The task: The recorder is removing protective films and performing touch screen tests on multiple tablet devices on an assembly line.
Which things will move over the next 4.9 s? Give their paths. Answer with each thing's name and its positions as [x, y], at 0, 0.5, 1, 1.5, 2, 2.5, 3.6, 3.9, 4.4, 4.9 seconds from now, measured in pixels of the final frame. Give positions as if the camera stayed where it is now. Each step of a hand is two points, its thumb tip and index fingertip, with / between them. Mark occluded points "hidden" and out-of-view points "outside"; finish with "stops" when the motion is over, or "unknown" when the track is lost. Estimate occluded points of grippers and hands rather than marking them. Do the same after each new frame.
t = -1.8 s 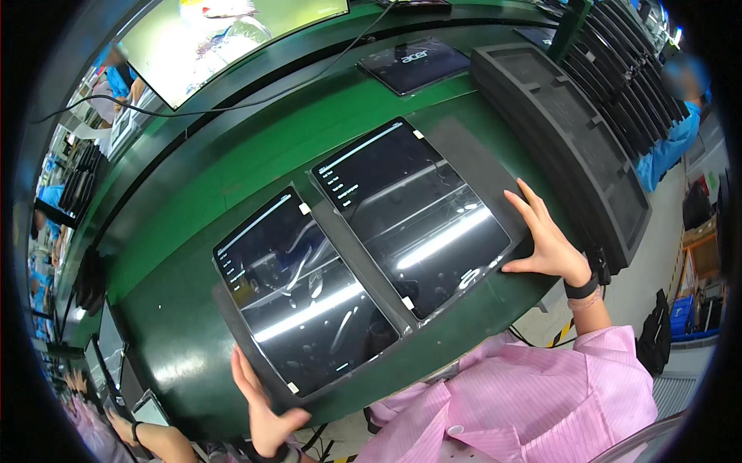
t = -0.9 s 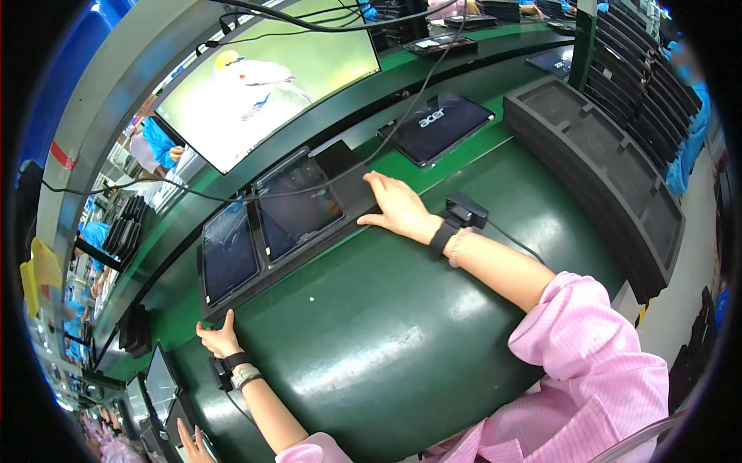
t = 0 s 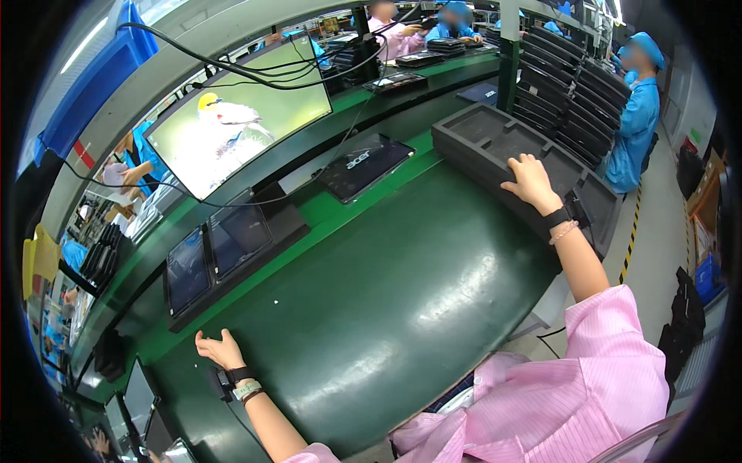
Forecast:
black foam tray: [533, 168] [456, 279] [395, 342] [356, 314] [394, 346] stops
Acer tablet with protective film: [365, 167] [365, 167] [365, 167] [365, 167] [318, 187] [304, 169] [394, 239] [316, 231] [354, 217] [495, 203]
left hand: [222, 332]/[199, 331] [235, 346]/[212, 344] [221, 349]/[214, 347] [252, 342]/[241, 336] [274, 338]/[257, 330] [270, 340]/[255, 333] [266, 299]/[256, 275] [202, 329]/[210, 290] [240, 333]/[276, 304] [294, 271]/[340, 290]
right hand: [506, 187]/[512, 165] [551, 308]/[548, 277] [351, 290]/[351, 276] [350, 190]/[359, 186] [359, 178]/[379, 171] [343, 142]/[349, 140] [372, 168]/[371, 166] [343, 184]/[367, 209] [378, 151]/[393, 176] [382, 195]/[364, 226]

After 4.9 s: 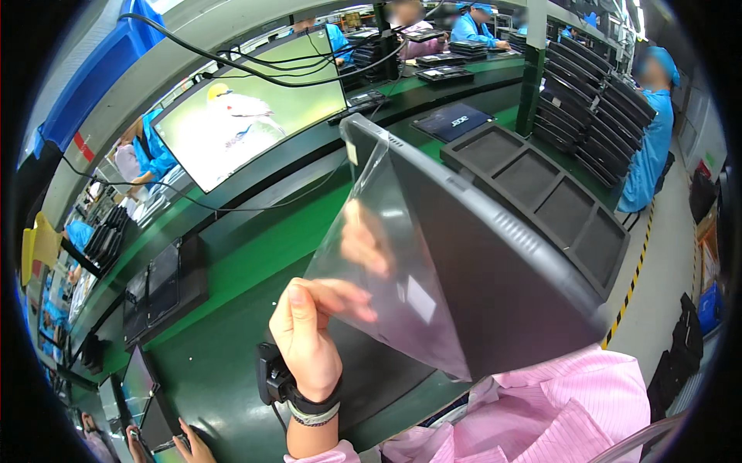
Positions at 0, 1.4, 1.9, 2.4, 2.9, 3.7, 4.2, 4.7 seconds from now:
Acer tablet with protective film: [464, 255] [429, 247] [443, 239] [458, 226] [463, 224] [366, 254] [278, 242] [363, 269]
left hand: [270, 298]/[316, 317] [274, 315]/[310, 346] [283, 339]/[317, 361] [283, 327]/[312, 354] [258, 324]/[290, 338] [273, 396]/[271, 354] [286, 308]/[267, 297] [313, 323]/[290, 307]
right hand: [361, 222]/[343, 252] [345, 189]/[311, 226] [398, 216]/[370, 254] [395, 208]/[376, 234] [397, 187]/[377, 213] [427, 168]/[421, 162] [377, 167]/[372, 172] [480, 182]/[444, 138]

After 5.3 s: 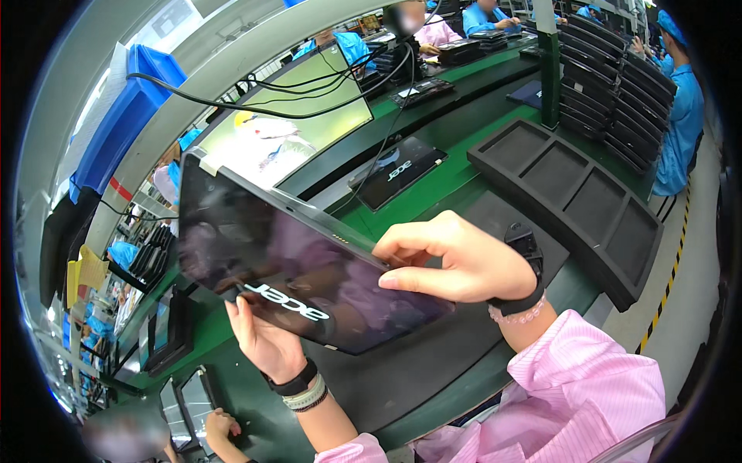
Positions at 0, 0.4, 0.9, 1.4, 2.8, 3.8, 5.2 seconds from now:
Acer tablet with protective film: [307, 260] [290, 275] [279, 288] [278, 329] [346, 261] [315, 246] [392, 344]
left hand: [237, 302]/[239, 288] [241, 287]/[251, 281] [247, 287]/[266, 282] [322, 283]/[326, 291] [285, 271]/[297, 257] [279, 275]/[290, 254] [334, 333]/[325, 346]
right hand: [386, 285]/[386, 265] [361, 323]/[362, 299] [356, 336]/[375, 330] [352, 280]/[367, 295] [426, 147]/[406, 175] [342, 317]/[333, 257] [393, 282]/[373, 259]

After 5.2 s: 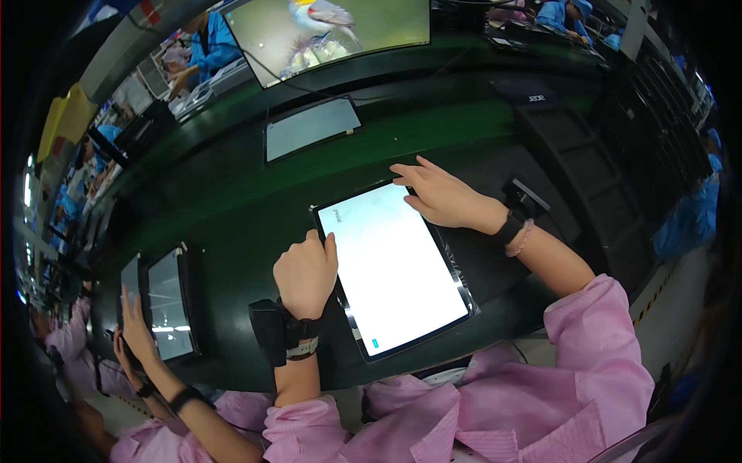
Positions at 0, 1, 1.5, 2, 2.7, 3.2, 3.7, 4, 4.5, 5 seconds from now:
left hand: [331, 236]/[315, 249] [309, 219]/[297, 209] [305, 222]/[301, 211] [308, 224]/[307, 212] [316, 223]/[316, 204] [318, 220]/[312, 200] [329, 227]/[327, 203] [333, 224]/[323, 197] [333, 223]/[314, 188] [329, 221]/[309, 191]
right hand: [411, 199]/[398, 169] [370, 255]/[340, 250] [357, 220]/[330, 205] [442, 185]/[438, 160] [446, 292]/[413, 216] [420, 353]/[394, 347] [438, 268]/[407, 260] [449, 248]/[419, 238] [448, 235]/[423, 228] [415, 201]/[409, 173]

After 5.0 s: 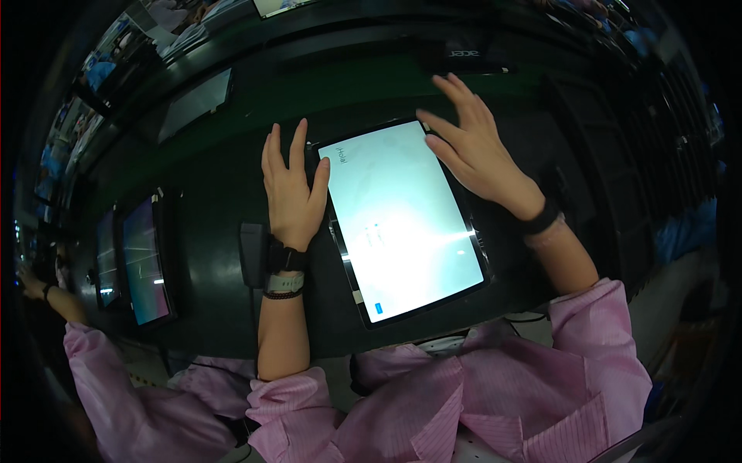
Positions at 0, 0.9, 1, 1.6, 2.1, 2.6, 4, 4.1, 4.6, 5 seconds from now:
Acer tablet with protective film: [460, 52] [460, 52] [460, 52] [460, 52] [460, 52] [460, 52] [460, 52] [460, 52] [460, 52] [312, 69]
left hand: [324, 160]/[304, 124] [322, 157]/[294, 120] [318, 159]/[291, 124] [301, 156]/[279, 132] [297, 158]/[279, 136] [306, 157]/[291, 133] [303, 156]/[297, 134] [303, 156]/[298, 134] [306, 157]/[285, 123] [309, 162]/[269, 133]
right hand: [429, 145]/[424, 113] [410, 298]/[359, 205] [399, 293]/[350, 205] [363, 169]/[355, 137] [424, 151]/[420, 134] [430, 146]/[420, 118] [398, 295]/[362, 194] [398, 295]/[358, 198] [396, 118]/[397, 74] [360, 61]/[384, 65]

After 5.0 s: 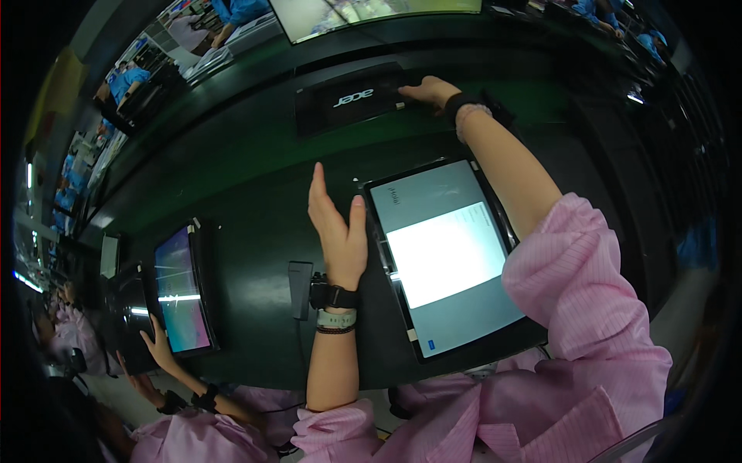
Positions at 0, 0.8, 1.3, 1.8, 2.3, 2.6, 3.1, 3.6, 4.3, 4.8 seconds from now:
Acer tablet with protective film: [351, 98] [347, 78] [588, 143] hidden hidden hidden hidden hidden hidden hidden
left hand: [358, 197]/[316, 167] [355, 194]/[321, 166] [345, 191]/[336, 168] [573, 301]/[571, 195] [568, 364]/[525, 207] [589, 361]/[553, 301] [553, 218]/[535, 246] [530, 209]/[515, 233] [558, 368]/[565, 363] [591, 325]/[551, 199]
right hand: [396, 89]/[418, 92] [421, 33]/[415, 35] [657, 105]/[649, 96] [669, 162]/[663, 128] [642, 120]/[613, 137] [653, 118]/[617, 104] [661, 126]/[649, 145] [687, 162]/[675, 165] [689, 196]/[669, 206] [687, 135]/[661, 147]

